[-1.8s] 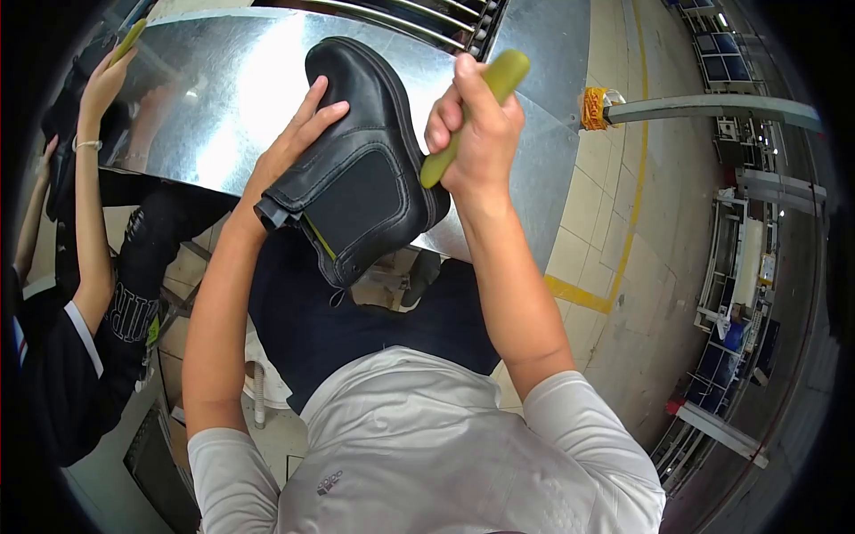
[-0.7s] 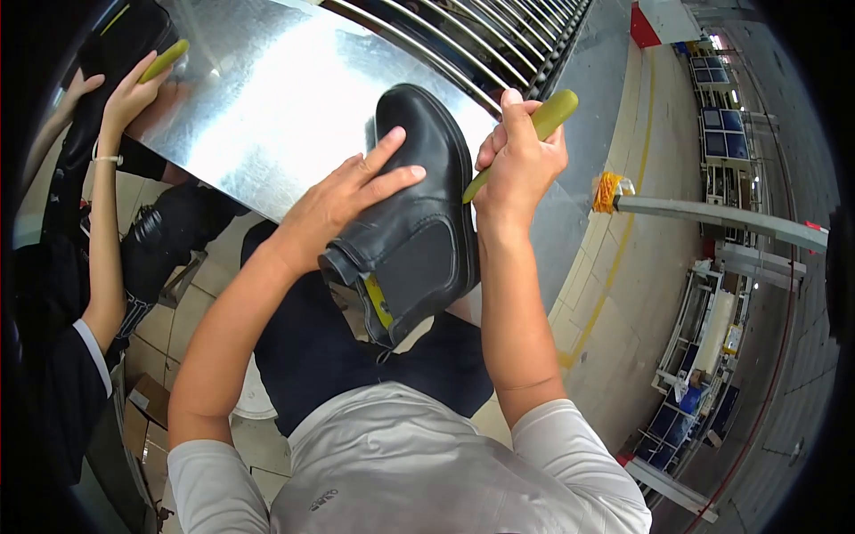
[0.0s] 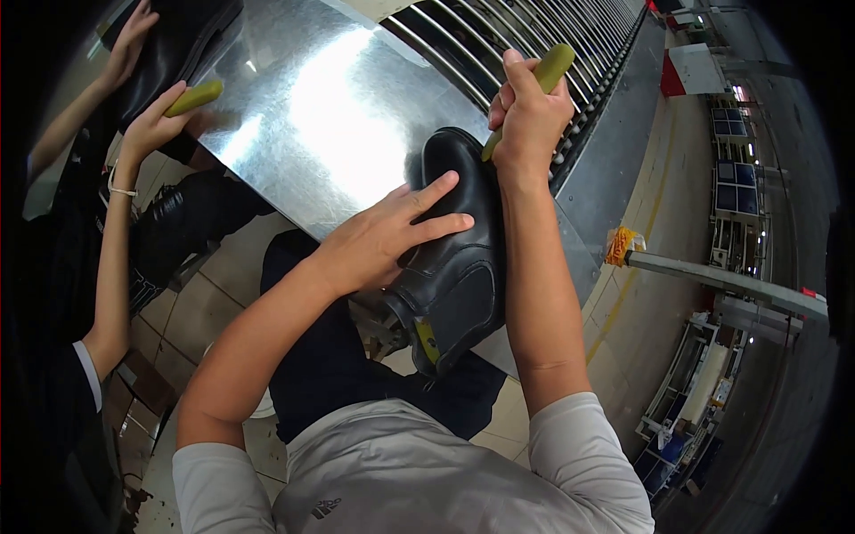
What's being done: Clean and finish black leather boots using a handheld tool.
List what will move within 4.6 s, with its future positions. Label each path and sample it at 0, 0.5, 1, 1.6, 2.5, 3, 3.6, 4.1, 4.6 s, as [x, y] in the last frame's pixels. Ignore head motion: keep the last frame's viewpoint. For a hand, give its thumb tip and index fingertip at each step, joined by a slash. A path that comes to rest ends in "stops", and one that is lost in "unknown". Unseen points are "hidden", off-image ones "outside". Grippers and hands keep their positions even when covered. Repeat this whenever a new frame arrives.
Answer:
olive-green handheld finishing tool: [528, 103] [522, 93] [489, 79] [526, 107] [563, 147] [564, 289] [552, 300] [549, 297] [484, 318]
black leather ankle boot: [452, 254] [454, 256] [452, 256] [455, 258] [455, 258] [447, 251] [474, 319] [350, 337] [347, 368]
left hand: [408, 258]/[473, 221] [405, 260]/[473, 221] [402, 261]/[473, 222] [401, 258]/[472, 222] [404, 245]/[467, 215] [419, 237]/[450, 195] [450, 340]/[490, 306] [354, 366]/[338, 320] [339, 383]/[342, 351]
right hand: [510, 55]/[518, 73] [516, 46]/[515, 66] [469, 45]/[461, 59] [525, 67]/[500, 102] [537, 131]/[519, 141] [588, 273]/[564, 252] [569, 276]/[551, 263] [557, 271]/[546, 262] [496, 285]/[473, 291]

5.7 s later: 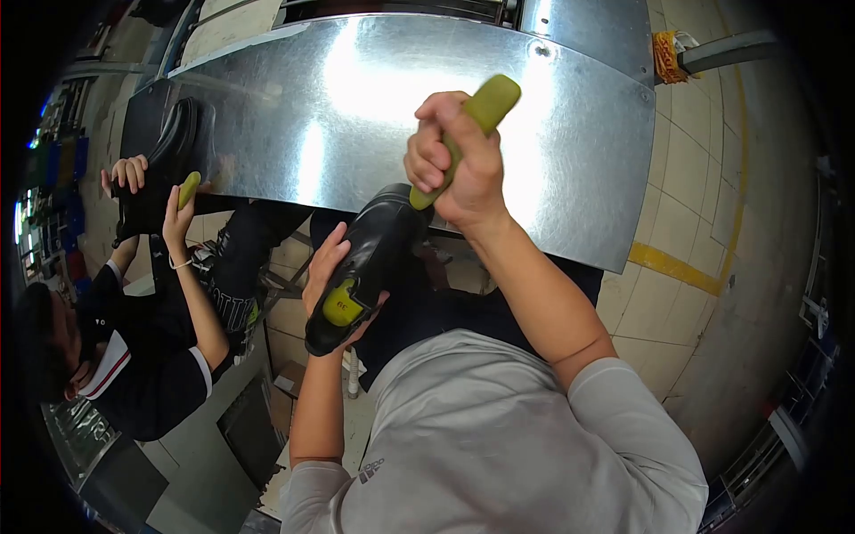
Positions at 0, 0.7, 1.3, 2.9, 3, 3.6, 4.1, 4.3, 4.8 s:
olive-green handheld finishing tool: [464, 142] [396, 100] [298, 106] [588, 151] [597, 164] [571, 181] [547, 119] [567, 150] [615, 191]
black leather ankle boot: [369, 264] [342, 243] [342, 237] [393, 146] [405, 144] [456, 135] [450, 131] [451, 138] [422, 151]
left hand: [385, 284]/[351, 243] [357, 261]/[337, 235] [346, 243]/[328, 220] [389, 128]/[353, 101] [404, 125]/[357, 96] [486, 116]/[378, 73] [477, 124]/[385, 80] [394, 109]/[373, 68] [268, 135]/[308, 94]
right hand: [449, 100]/[422, 115] [365, 55]/[357, 83] [255, 136]/[268, 134] [585, 103]/[562, 88] [598, 112]/[575, 96] [567, 144]/[566, 143] [525, 91]/[533, 93] [555, 115]/[554, 115] [629, 157]/[618, 147]

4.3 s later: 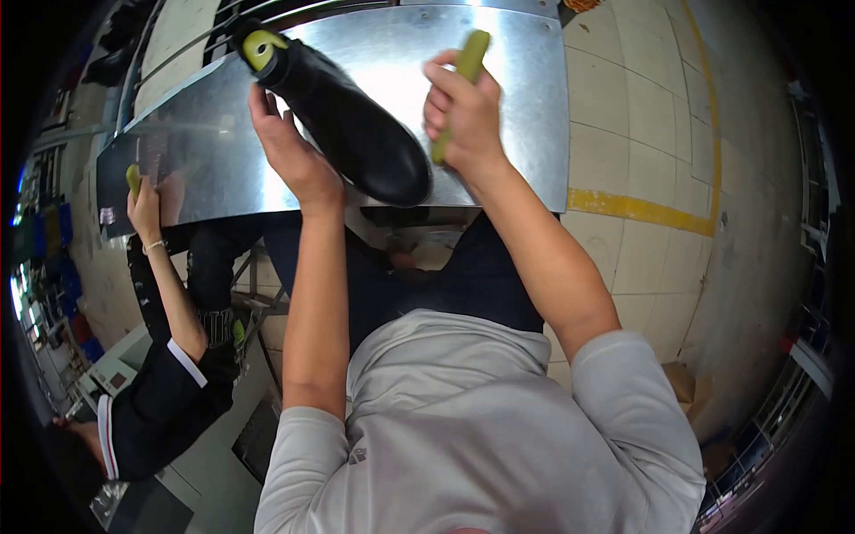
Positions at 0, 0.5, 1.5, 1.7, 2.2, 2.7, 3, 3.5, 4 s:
olive-green handheld finishing tool: [461, 96] [530, 124] [454, 70] [438, 55] [408, 51] [485, 67] [478, 61] [425, 113] [390, 5]
black leather ankle boot: [341, 120] [335, 141] [322, 157] [320, 156] [325, 163] [322, 164] [335, 173] [332, 158] [245, 379]
left hand: [270, 111]/[259, 80] [188, 166]/[222, 119] [180, 206]/[227, 139] [178, 210]/[223, 138] [181, 204]/[234, 133] [212, 214]/[218, 177] [299, 226]/[245, 207] [361, 213]/[331, 195] [260, 404]/[259, 397]
right hand: [434, 64]/[439, 65] [531, 83]/[522, 78] [425, 45]/[429, 45] [404, 39]/[409, 37] [364, 53]/[354, 52] [464, 38]/[437, 60] [446, 30]/[440, 65] [417, 86]/[412, 106] outside

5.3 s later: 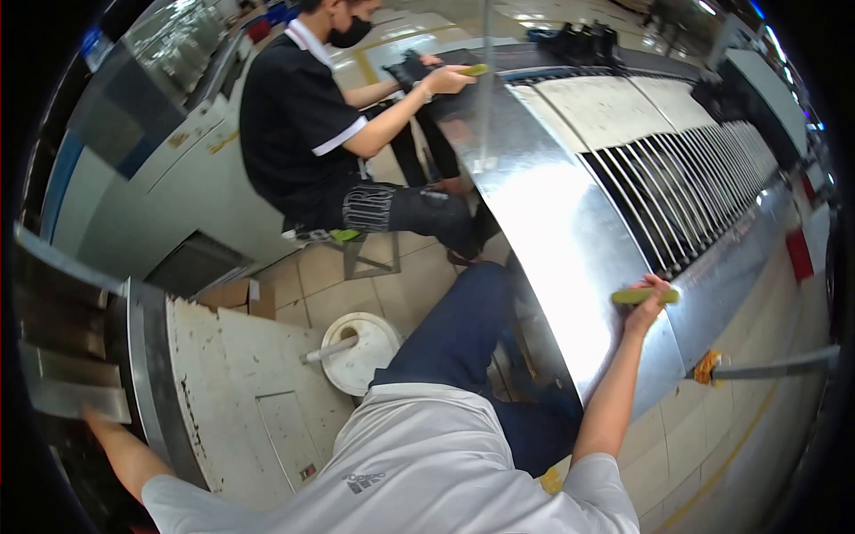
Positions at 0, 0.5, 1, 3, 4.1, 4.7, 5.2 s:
olive-green handheld finishing tool: [645, 295] [647, 276] [650, 282] [663, 282] [647, 292] [614, 291] [600, 309]
left hand: [88, 324]/[88, 322] [209, 225]/[171, 229] [464, 304]/[465, 272] unknown
right hand: [666, 282]/[645, 277] [653, 275]/[652, 267] [645, 281]/[648, 272] [655, 272]/[659, 269] [625, 304]/[631, 293] [608, 302]/[623, 290] [581, 316]/[602, 295]

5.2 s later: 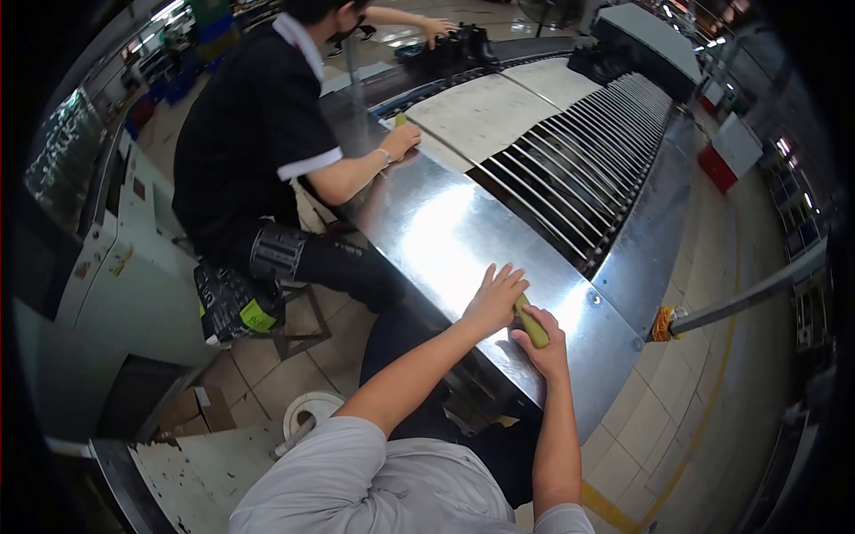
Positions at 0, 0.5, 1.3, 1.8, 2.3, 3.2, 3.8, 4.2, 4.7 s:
olive-green handheld finishing tool: [529, 320] [520, 330] [577, 343] [668, 181] [485, 225] [643, 331] [581, 375] [584, 366] [562, 313]
black leather low shoe: hidden hidden [427, 84] [413, 197] [424, 192] [619, 281] [625, 288] stops
black leather low shoe: hidden hidden [463, 88] [463, 88] [466, 222] [645, 319] [652, 316] stops
black leather ankle boot: hidden hidden hidden hidden hidden hidden [481, 58] [481, 58] [439, 226]
left hand: [514, 299]/[524, 284] [515, 310]/[527, 295] [501, 305]/[501, 278] [422, 211]/[395, 177] [413, 227]/[408, 209] [612, 319]/[610, 268] [435, 217]/[420, 194] [343, 165]/[337, 156] [447, 213]/[420, 181]
right hand: [513, 336]/[527, 308] [505, 343]/[520, 311] [591, 328]/[587, 312] [633, 176]/[634, 167] [472, 216]/[486, 205] [640, 329]/[649, 320] [596, 353]/[584, 346] [592, 346]/[585, 341] [544, 302]/[547, 295]

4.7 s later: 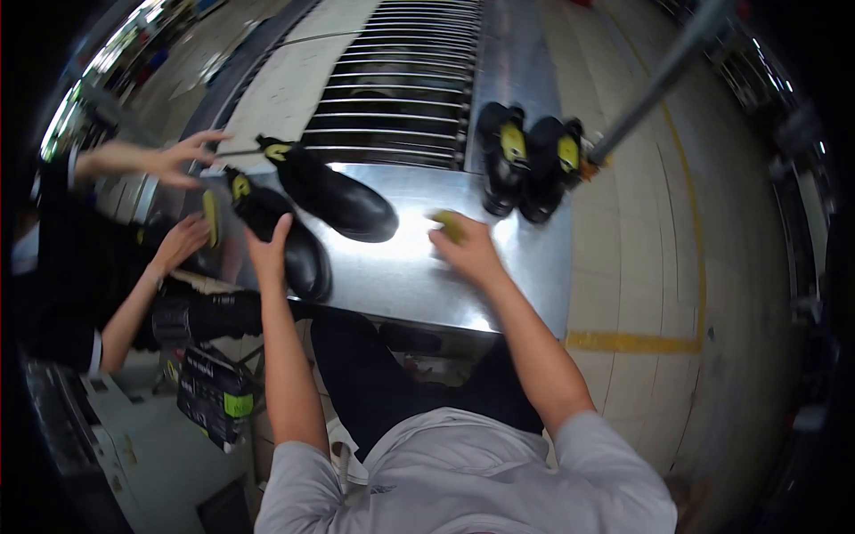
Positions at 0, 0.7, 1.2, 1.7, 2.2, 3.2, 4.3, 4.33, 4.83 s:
olive-green handheld finishing tool: [452, 227] [368, 226] [560, 213] [555, 130] [532, 253] [560, 308] [596, 281] [597, 284] [580, 286]
black leather low shoe: [502, 158] [502, 158] [502, 158] [496, 103] [499, 112] stops
black leather low shoe: [550, 168] [550, 168] [557, 166] [546, 112] stops
black leather ankle boot: [331, 195] [345, 240] [383, 259] [383, 259] [383, 259] [556, 247] [566, 214] [567, 213] [562, 219]
black leather ankle boot: [281, 238] [273, 242] [315, 234] [315, 234] [315, 234] [315, 234] [518, 240] [527, 239] [512, 225]
left hand: [282, 218]/[247, 208] [275, 219]/[245, 208] [512, 210]/[479, 163] [509, 136]/[474, 101] [385, 230]/[295, 242] [531, 230]/[556, 200] [472, 245]/[504, 209] [470, 234]/[497, 197] [515, 213]/[513, 179]
right hand: [422, 231]/[425, 219] [324, 233]/[349, 219] [544, 194]/[574, 184] [541, 124]/[564, 120] [510, 248]/[511, 232] [533, 293]/[566, 266] [565, 263]/[588, 244] [569, 264]/[589, 245] [559, 271]/[579, 259]

